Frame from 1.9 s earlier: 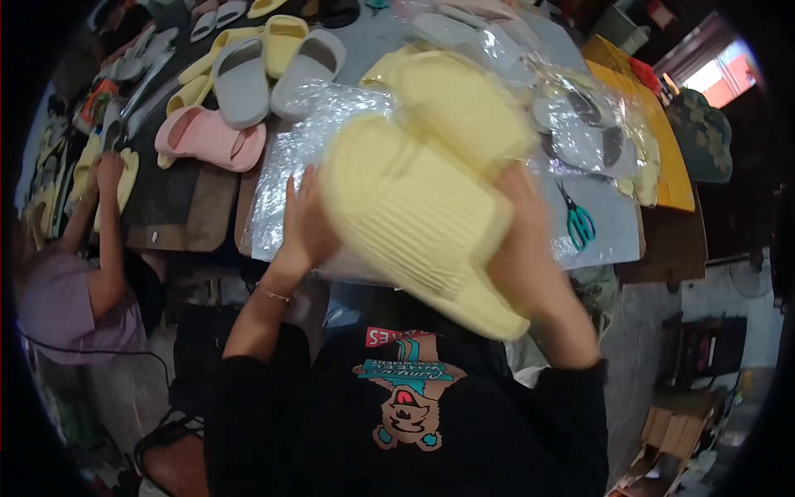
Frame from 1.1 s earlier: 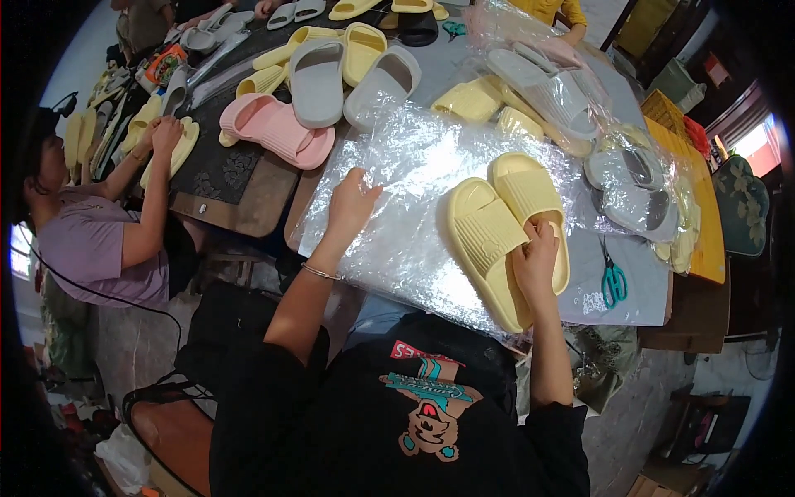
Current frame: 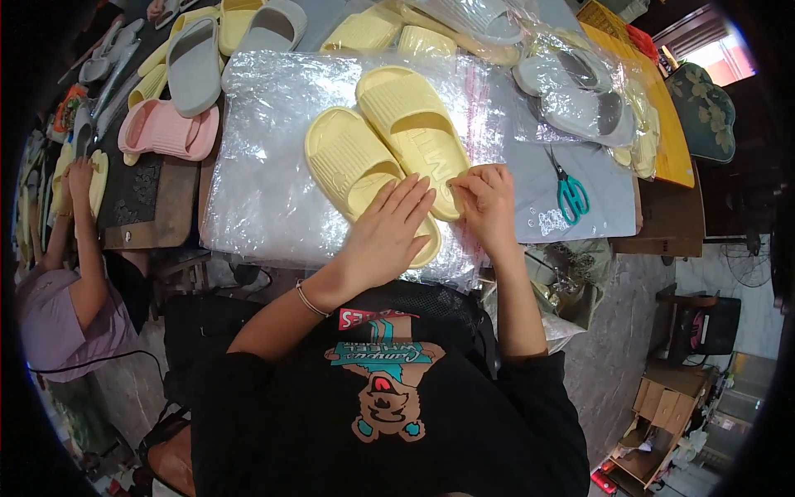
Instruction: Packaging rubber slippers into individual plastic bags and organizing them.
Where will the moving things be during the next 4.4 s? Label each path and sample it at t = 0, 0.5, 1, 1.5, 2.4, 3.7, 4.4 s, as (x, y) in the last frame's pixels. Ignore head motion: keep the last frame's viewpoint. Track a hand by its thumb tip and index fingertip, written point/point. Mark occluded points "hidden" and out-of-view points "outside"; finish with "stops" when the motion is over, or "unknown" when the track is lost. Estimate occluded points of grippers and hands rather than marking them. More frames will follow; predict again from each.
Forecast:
pair of yellow slippers: (391, 159) (392, 156) (395, 157) (387, 159) (158, 52) stops
stack of clear plastic bags: (335, 168) (335, 168) (335, 168) (335, 168) (335, 168) (374, 154) (376, 168)
left hand: (425, 239)/(437, 199) (422, 235)/(428, 192) (422, 237)/(428, 194) (427, 224)/(412, 173) (180, 22)/(182, 22) (257, 178)/(233, 162) (263, 183)/(262, 171)
right hand: (458, 190)/(456, 181) (454, 192)/(456, 186) (551, 214)/(554, 216) (537, 194)/(543, 198) (435, 188)/(446, 162) (503, 163)/(525, 156) (495, 176)/(490, 176)

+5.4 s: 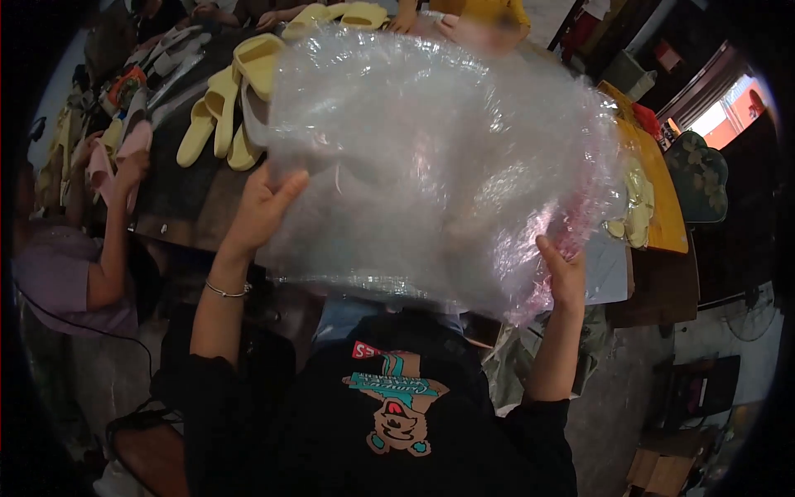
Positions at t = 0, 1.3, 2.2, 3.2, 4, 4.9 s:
stack of clear plastic bags: (435, 174) (434, 162) (404, 230) (395, 235) stops
pair of grey slippers: (570, 166) (570, 166) (570, 166) (572, 156) (426, 225) (419, 226)
clear plastic bag: (568, 162) (568, 162) (568, 162) (575, 155) (414, 228) (408, 233)
left hand: (303, 180)/(308, 163) (282, 169)/(278, 138) (324, 179)/(323, 178) (366, 231)/(374, 194) (305, 185)/(336, 197) (324, 208)/(331, 219)
right hand: (536, 241)/(539, 234) (554, 229)/(574, 207) (495, 222)/(496, 226) (596, 176)/(594, 182) (485, 152)/(483, 140) (488, 236)/(503, 231)

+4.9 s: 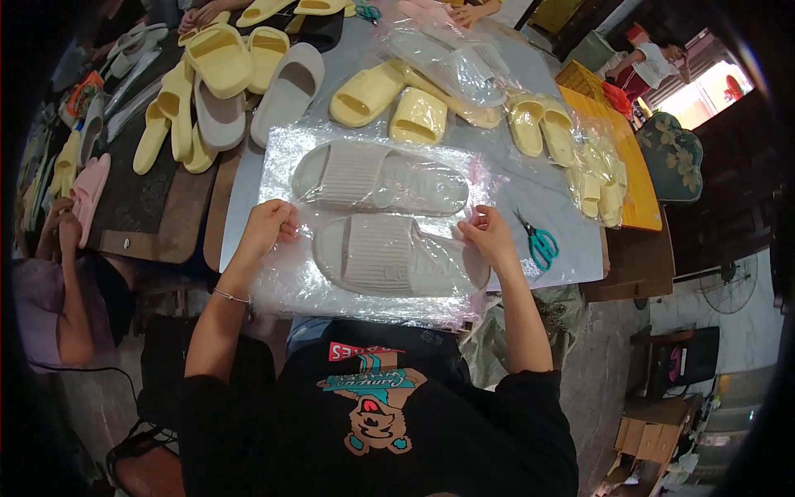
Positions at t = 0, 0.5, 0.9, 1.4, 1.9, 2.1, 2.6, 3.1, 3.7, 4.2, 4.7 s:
pair of grey slippers: (390, 216) (391, 218) (392, 220) (564, 224) (428, 220) (453, 217) (398, 225) stops
left hand: (290, 203)/(297, 214) (288, 199)/(297, 208) (277, 199)/(272, 207) (311, 225)/(316, 194) (320, 234)/(321, 195) (321, 235)/(322, 196) (318, 235)/(317, 195) (395, 267)/(412, 233) stops
right hand: (462, 222)/(477, 216) (471, 217)/(458, 201) (403, 224)/(392, 213) (583, 240)/(579, 228) (437, 215)/(446, 197) (470, 215)/(479, 195) (438, 246)/(442, 230) (427, 280)/(430, 265) (430, 277)/(433, 268) (426, 275)/(430, 271) (525, 262)/(527, 262)

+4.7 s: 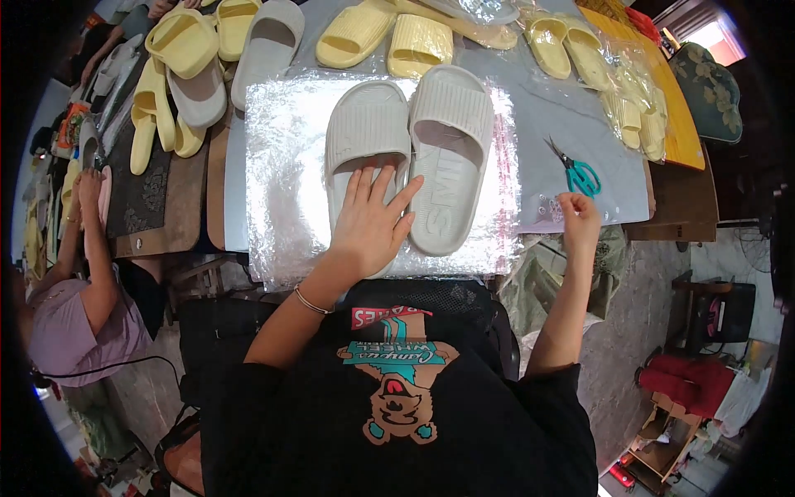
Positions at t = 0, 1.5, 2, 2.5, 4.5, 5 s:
pair of grey slippers: (410, 168) (214, 15) stops
pair of grey ribbed slippers: outside outside outside (518, 50) (382, 168) (607, 161)
clear plastic bag: outside outside outside (543, 49) (356, 182) (362, 179)
left hand: (408, 215)/(420, 177) (317, 112)/(329, 73) unknown
right hand: (560, 198)/(562, 198) (502, 125)/(517, 109) outside outside (395, 168)/(381, 155) (615, 169)/(621, 144)

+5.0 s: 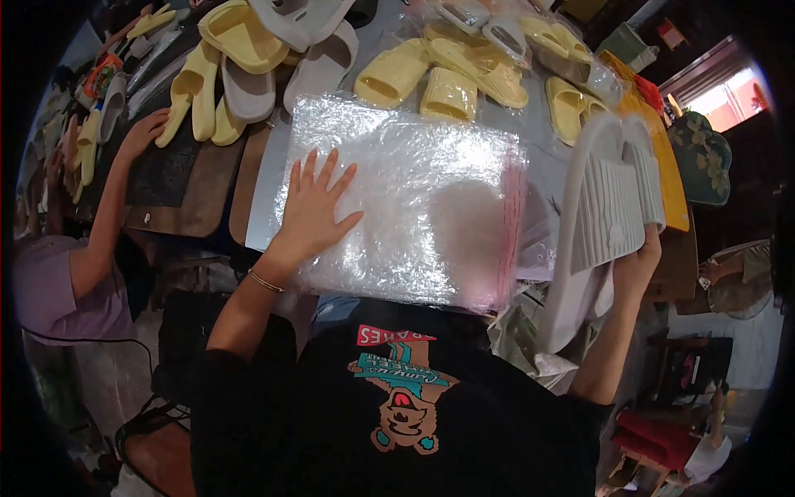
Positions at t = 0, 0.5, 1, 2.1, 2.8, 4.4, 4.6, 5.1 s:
pair of grey ribbed slippers: (604, 217) (422, 198) (426, 201) (427, 204) (423, 205) (416, 206) (423, 206) (424, 205)
teal scissors: (571, 224) (571, 224) (566, 225) (534, 223) (560, 207) stops
left hand: (357, 211)/(350, 163) (348, 211)/(348, 166) (428, 209)/(431, 194) (421, 205)/(425, 199) (416, 227)/(418, 219) (424, 245)/(430, 210) stops
right hand: (609, 224)/(616, 204) (488, 195)/(489, 185) (576, 241)/(578, 224) (516, 238)/(524, 242) (448, 127)/(452, 123) (518, 276)/(520, 275) (471, 271)/(475, 263) (450, 260)/(453, 251)

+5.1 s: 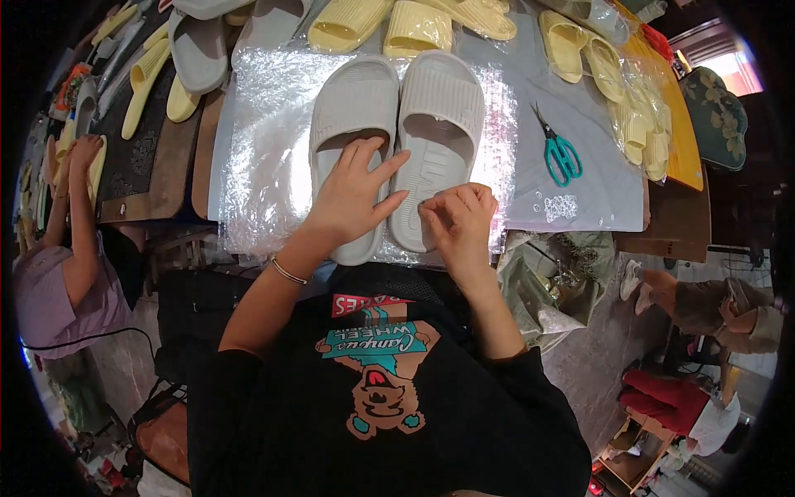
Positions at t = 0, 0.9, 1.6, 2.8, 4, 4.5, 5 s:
pair of grey ribbed slippers: (397, 152) (400, 152) (400, 149) (195, 90) (143, 131) stops
bagged pair of yellow slippers: (581, 52) (581, 52) (581, 52) (581, 52) (600, 56) (517, 2) (351, 108)
left hand: (401, 194)/(404, 155) (401, 194)/(406, 154) (355, 129)/(367, 62) (134, 198)/(150, 174) (363, 189)/(364, 138) (313, 132)/(323, 112) (250, 138)/(271, 141)
right hand: (428, 213)/(429, 202) (561, 208)/(562, 208) (462, 117)/(478, 58) (440, 158)/(458, 124) (647, 49)/(641, 39) unknown

